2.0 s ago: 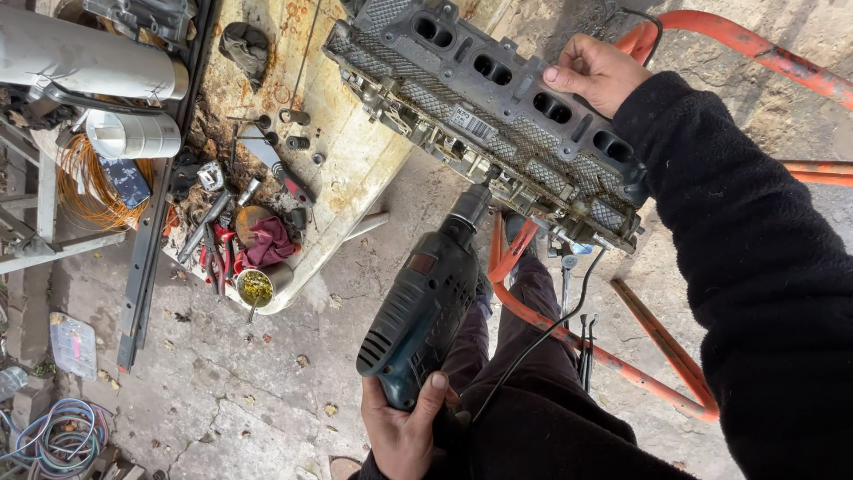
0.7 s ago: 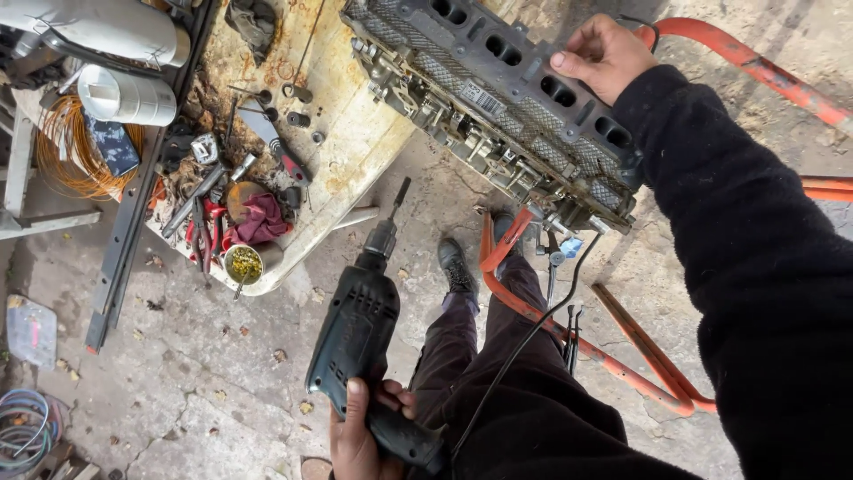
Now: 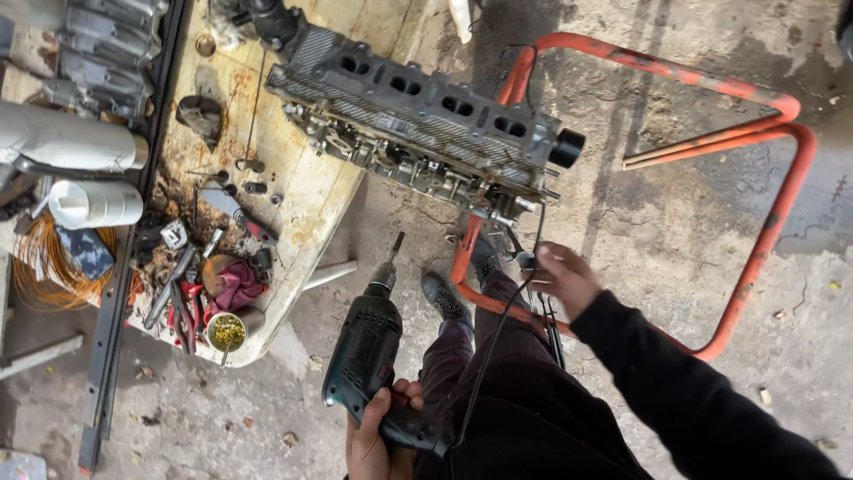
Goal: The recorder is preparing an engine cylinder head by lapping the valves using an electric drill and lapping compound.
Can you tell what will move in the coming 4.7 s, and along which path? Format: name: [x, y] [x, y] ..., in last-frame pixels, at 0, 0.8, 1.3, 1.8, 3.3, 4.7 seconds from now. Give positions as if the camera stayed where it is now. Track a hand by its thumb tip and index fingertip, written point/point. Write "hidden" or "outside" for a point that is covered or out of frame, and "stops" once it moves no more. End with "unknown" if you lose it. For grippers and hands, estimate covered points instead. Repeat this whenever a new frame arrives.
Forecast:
dark corded electric drill: [365, 349] [373, 334] [321, 307] hidden outside hidden
left hand: [384, 391]/[371, 373] [394, 360]/[371, 340] [315, 367]/[293, 330] [324, 2]/outside outside [437, 142]/[431, 171]
right hand: [542, 251]/[538, 248] [613, 222]/[614, 217] [626, 121]/[636, 94] [591, 38]/[593, 21] [418, 48]/[428, 35] [464, 70]/[471, 82]

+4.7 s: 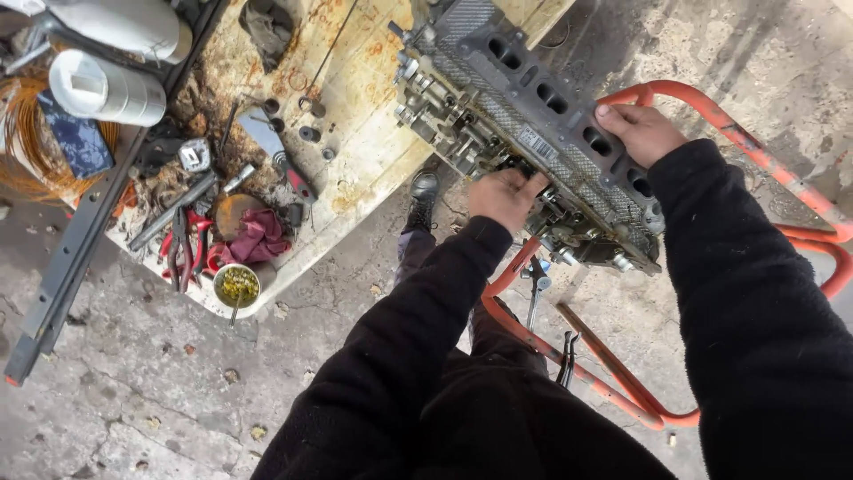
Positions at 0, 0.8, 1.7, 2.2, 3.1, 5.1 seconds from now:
maroon rag: [256, 236] [256, 236] [256, 236] [256, 236] [256, 236] [291, 278]
left hand: [547, 176]/[523, 200] [519, 188]/[514, 189] [549, 185]/[534, 180] [547, 192]/[532, 181] [516, 232]/[502, 252] [283, 247]/[257, 227]
right hand: [602, 110]/[594, 119] [583, 120]/[567, 116] [579, 133]/[570, 113] [578, 144]/[570, 131] [579, 133]/[578, 127] outside

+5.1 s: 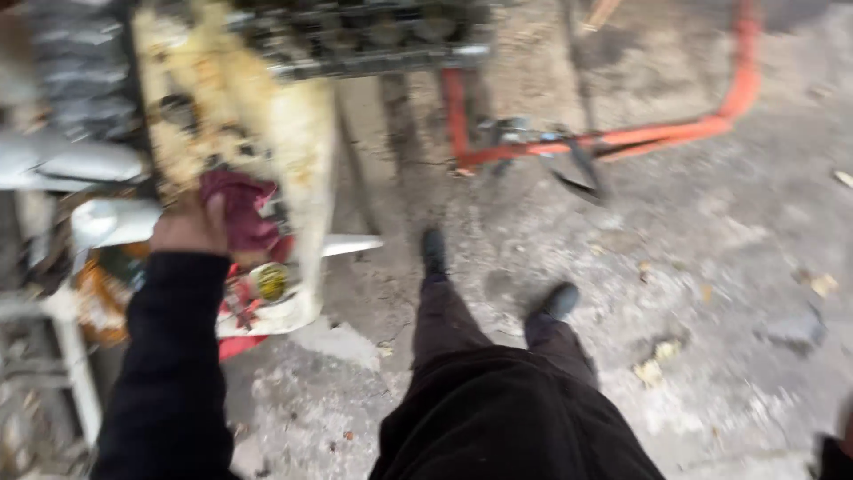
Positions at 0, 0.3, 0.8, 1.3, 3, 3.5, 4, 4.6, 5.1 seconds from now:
maroon rag: [243, 211] [659, 317] outside outside hidden hidden hidden hidden hidden
left hand: [234, 205]/[213, 209] [623, 320]/[631, 305] outside outside unknown

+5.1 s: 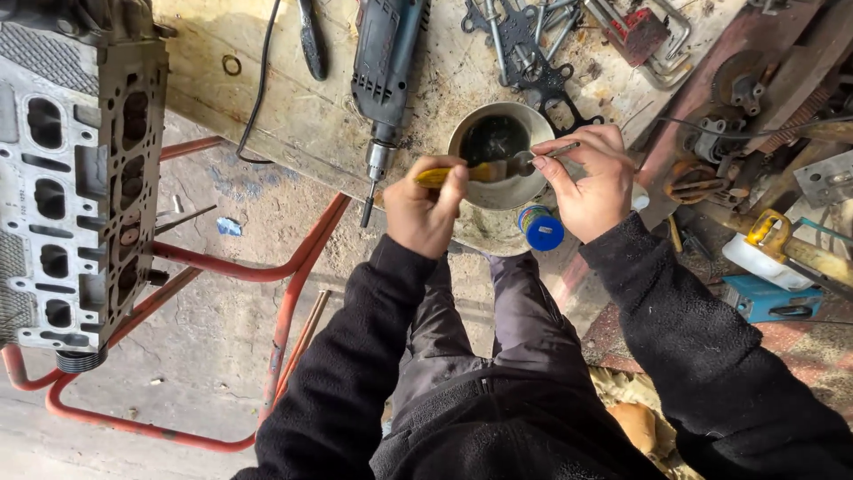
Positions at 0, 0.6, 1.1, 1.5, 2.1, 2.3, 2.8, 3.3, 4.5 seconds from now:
metal engine valve: [544, 155] [541, 165] [534, 165] [535, 165] [533, 167] [538, 165] [531, 167] [538, 159] [533, 157]
yellow-handled brush: [467, 173] [471, 176] [463, 157] [464, 170] [460, 153] [471, 164] [459, 142] [462, 154] [458, 156]
left hand: [458, 163]/[458, 161] [476, 174]/[472, 169] [478, 160]/[473, 156] [464, 157]/[462, 154] [477, 155]/[473, 150] [461, 151]/[460, 151] [476, 145]/[471, 138] [474, 157]/[470, 152] [470, 151]/[465, 149]
right hand: [540, 159]/[542, 153] [538, 171]/[537, 161] [538, 172]/[534, 162] [538, 170]/[536, 160] [540, 172]/[531, 162] [539, 171]/[532, 162] [539, 174]/[529, 167] [546, 163]/[538, 157] [533, 162]/[540, 153]

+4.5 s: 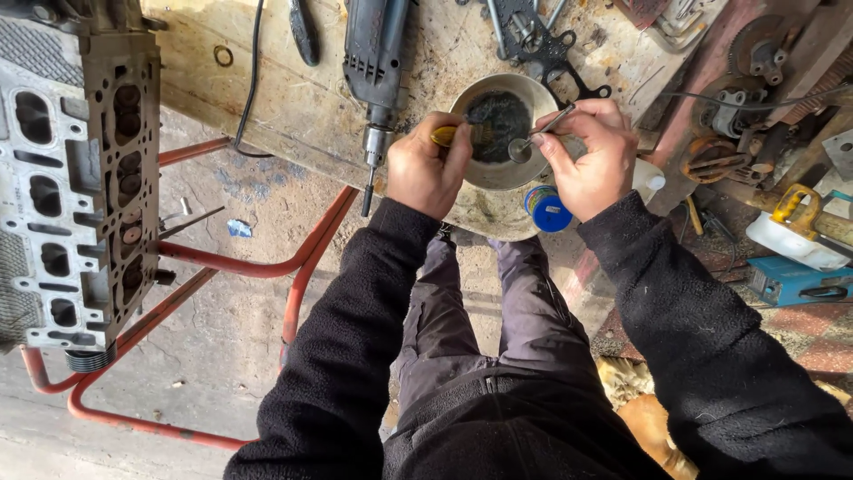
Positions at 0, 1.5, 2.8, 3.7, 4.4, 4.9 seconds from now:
metal engine valve: [540, 132] [537, 136] [532, 146] [541, 132] [540, 130] [556, 121]
left hand: [472, 128]/[467, 126] [482, 124]/[477, 120] [464, 122]/[462, 118] [477, 147]/[473, 141] [462, 138]/[454, 132] [430, 239]/[381, 190]
right hand: [540, 137]/[547, 127] [545, 138]/[537, 130] [548, 150]/[534, 144] [538, 134]/[545, 125] [538, 130]/[552, 123] [544, 129]/[553, 126]

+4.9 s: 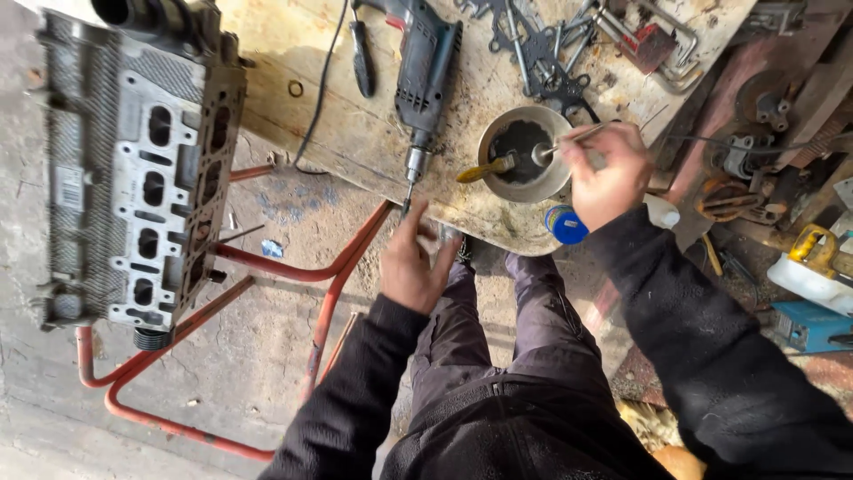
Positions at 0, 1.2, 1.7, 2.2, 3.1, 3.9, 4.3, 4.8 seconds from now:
metal engine valve: [568, 143] [593, 276] outside outside outside outside outside outside
left hand: [458, 242]/[418, 197] outside unknown
right hand: [558, 150]/[566, 147] [594, 284]/[598, 279] outside outside outside outside outside outside

